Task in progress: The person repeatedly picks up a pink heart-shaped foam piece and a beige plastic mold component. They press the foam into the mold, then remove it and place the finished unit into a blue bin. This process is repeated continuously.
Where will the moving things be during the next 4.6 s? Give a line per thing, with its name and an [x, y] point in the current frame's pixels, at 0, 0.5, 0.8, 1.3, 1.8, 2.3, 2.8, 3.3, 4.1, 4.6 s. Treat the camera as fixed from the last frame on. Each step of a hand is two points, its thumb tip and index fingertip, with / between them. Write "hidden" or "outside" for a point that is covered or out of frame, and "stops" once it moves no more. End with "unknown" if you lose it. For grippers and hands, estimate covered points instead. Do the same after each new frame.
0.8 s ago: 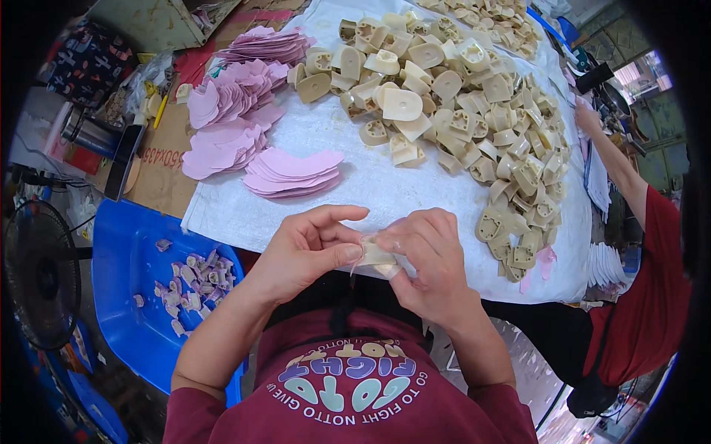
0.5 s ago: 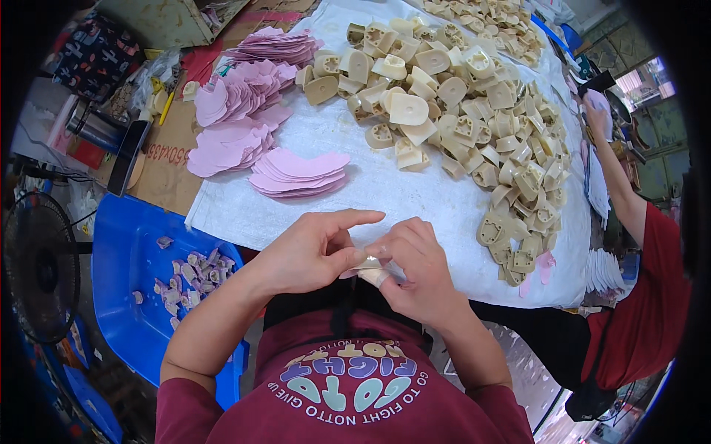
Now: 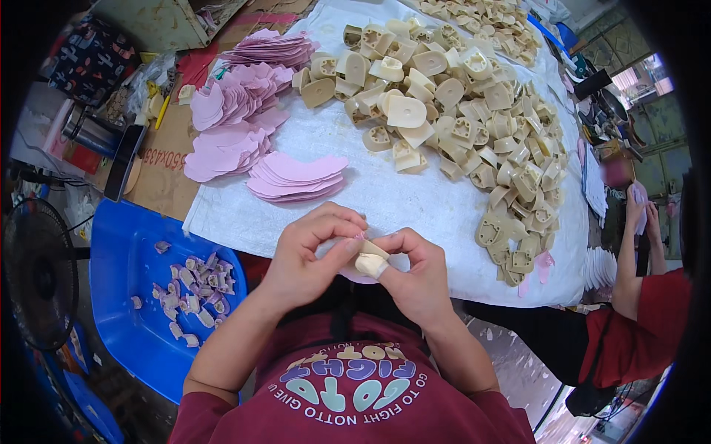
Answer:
beige plastic heel mold: [370, 254] [368, 259] [368, 275] [378, 261] [368, 259] [369, 258] [380, 230] [356, 251] [363, 249] [375, 258]
pink foam wrap piece: [358, 274] [399, 269] [399, 255] [392, 252] [375, 249] [359, 246] [369, 230] [343, 245] [353, 237] [359, 252]
left hand: [356, 244]/[365, 237] [354, 269]/[356, 262] [359, 285]/[358, 277] [363, 275]/[368, 263] [366, 254]/[370, 246] [370, 249]/[366, 244] [367, 231]/[365, 209] [338, 217]/[364, 203] [354, 234]/[349, 190] [366, 270]/[345, 190]
right hand: [366, 263]/[371, 250] [367, 282]/[378, 254] [402, 274]/[414, 214] [399, 274]/[389, 243] [377, 258]/[379, 240] [383, 255]/[382, 245] [394, 240]/[394, 226] [369, 258]/[355, 226] [357, 260]/[354, 221] [379, 265]/[360, 226]

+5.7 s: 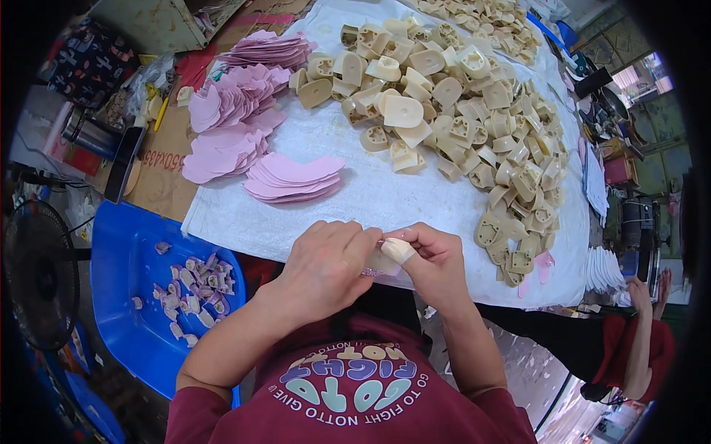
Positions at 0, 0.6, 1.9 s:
beige plastic heel mold: [380, 261] [376, 247] [194, 256]
left hand: [363, 275]/[378, 237] [378, 258]/[366, 232] [209, 257]/[183, 237]
right hand: [390, 251]/[382, 241] [393, 229]/[378, 221] [308, 174]/[307, 169]

